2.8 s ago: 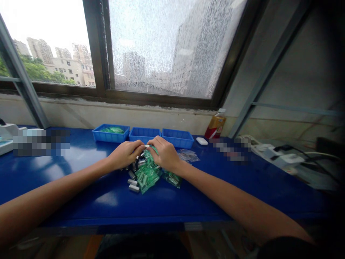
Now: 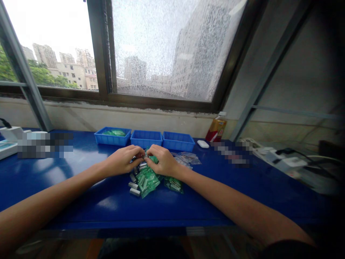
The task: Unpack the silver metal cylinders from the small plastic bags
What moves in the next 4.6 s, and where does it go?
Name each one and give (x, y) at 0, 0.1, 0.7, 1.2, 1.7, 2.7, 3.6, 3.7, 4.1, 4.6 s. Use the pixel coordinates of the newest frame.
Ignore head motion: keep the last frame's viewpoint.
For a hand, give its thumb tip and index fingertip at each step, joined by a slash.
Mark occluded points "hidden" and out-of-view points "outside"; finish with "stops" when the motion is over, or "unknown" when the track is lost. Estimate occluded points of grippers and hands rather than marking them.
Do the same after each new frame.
silver metal cylinder: (146, 155) (146, 155) (145, 153) (144, 153) (144, 153) (147, 154) (146, 154) (146, 154) (146, 152) (161, 138)
left hand: (142, 160)/(143, 157) (143, 161)/(143, 157) (141, 154)/(142, 153) (141, 152)/(141, 155) (142, 155)/(145, 153) (143, 157)/(145, 154) (141, 155)/(144, 153) (141, 155)/(145, 153) (142, 152)/(144, 152) (129, 158)/(130, 158)
right hand: (147, 159)/(148, 158) (147, 158)/(147, 158) (148, 156)/(151, 157) (147, 157)/(147, 153) (147, 157)/(147, 154) (149, 157)/(150, 158) (148, 157)/(150, 159) (148, 157)/(151, 159) (147, 156)/(148, 153) (161, 140)/(164, 140)

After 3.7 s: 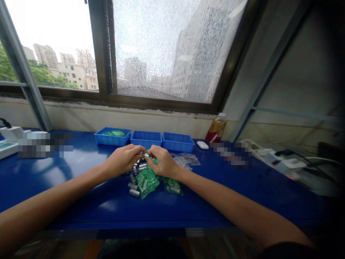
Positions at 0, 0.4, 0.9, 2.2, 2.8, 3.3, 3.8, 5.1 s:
silver metal cylinder: (146, 155) (146, 153) (160, 139) hidden hidden hidden hidden hidden
silver metal cylinder: hidden hidden (132, 156) (144, 154) (146, 156) stops
left hand: (141, 155)/(144, 154) (142, 153)/(143, 153) (129, 159)/(130, 158) (140, 156)/(141, 156) (141, 157)/(143, 157) stops
right hand: (148, 158)/(150, 160) (147, 156)/(147, 154) (161, 141)/(163, 141) (144, 160)/(145, 155) (146, 160)/(146, 157) (147, 159)/(147, 158) (146, 158)/(149, 159) (146, 159)/(149, 160)

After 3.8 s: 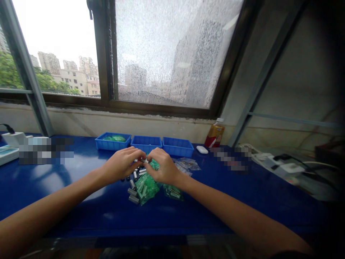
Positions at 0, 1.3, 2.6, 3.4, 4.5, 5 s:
silver metal cylinder: (146, 161) (145, 162) (144, 159) (161, 144) hidden hidden
silver metal cylinder: hidden hidden hidden (136, 162) (143, 161) (144, 163)
left hand: (143, 162)/(144, 160) (142, 163)/(145, 161) (142, 158)/(140, 164) (134, 162)/(134, 162) (141, 159)/(139, 164) (141, 160)/(139, 165)
right hand: (146, 164)/(149, 165) (146, 164)/(149, 166) (146, 161)/(145, 157) (157, 146)/(160, 146) (143, 167)/(144, 163) (144, 167)/(144, 165)

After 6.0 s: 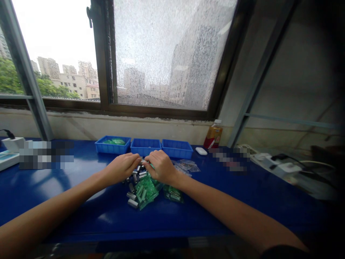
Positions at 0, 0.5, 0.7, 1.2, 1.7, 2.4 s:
left hand: (140, 160)/(137, 166) (139, 159)/(138, 165) (139, 160)/(137, 166) (140, 158)/(140, 162) (143, 160)/(141, 163) (142, 163)/(143, 161)

